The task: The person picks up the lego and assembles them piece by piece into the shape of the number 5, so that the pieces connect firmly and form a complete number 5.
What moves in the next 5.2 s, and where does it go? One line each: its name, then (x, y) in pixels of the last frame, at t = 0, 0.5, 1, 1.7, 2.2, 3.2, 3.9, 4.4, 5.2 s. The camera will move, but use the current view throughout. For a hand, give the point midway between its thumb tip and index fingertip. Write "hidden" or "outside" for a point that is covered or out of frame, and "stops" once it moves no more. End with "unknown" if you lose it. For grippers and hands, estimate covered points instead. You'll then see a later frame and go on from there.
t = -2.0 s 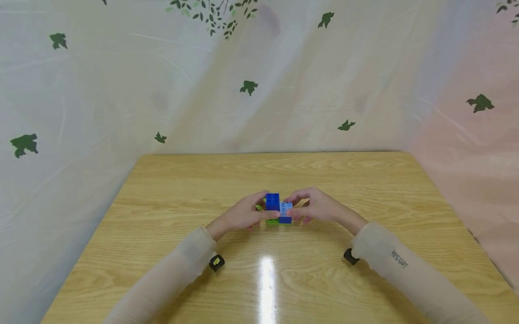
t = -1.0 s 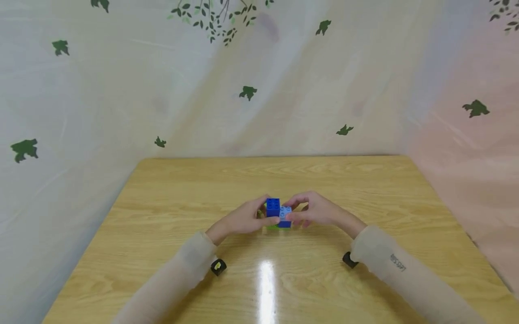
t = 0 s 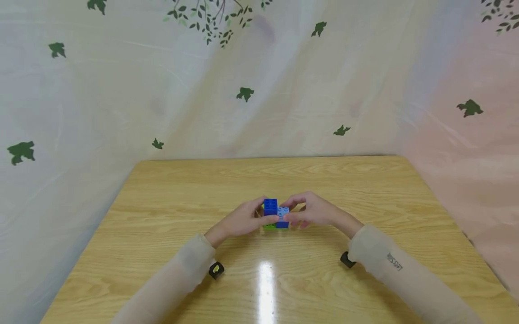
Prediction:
lime green lego plate: (258, 209) (258, 209) (258, 209) (257, 208) (258, 206) (273, 195) (276, 201) stops
left hand: (278, 214) (260, 207) (262, 207) (262, 208) (262, 206) (269, 200) (272, 205) stops

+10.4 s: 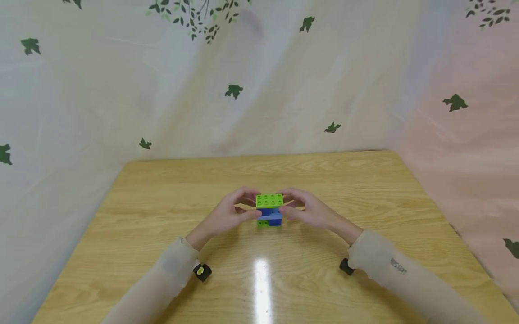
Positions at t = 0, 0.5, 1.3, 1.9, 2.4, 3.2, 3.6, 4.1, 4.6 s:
blue and green lego assembly: (269, 216) (269, 217) (270, 209) (267, 200) (265, 208) stops
lime green lego plate: (269, 201) (269, 201) (268, 183) (264, 176) (262, 188) stops
left hand: (262, 205) (262, 206) (259, 189) (256, 181) (256, 193) stops
right hand: (278, 203) (277, 202) (279, 185) (275, 179) (271, 190) stops

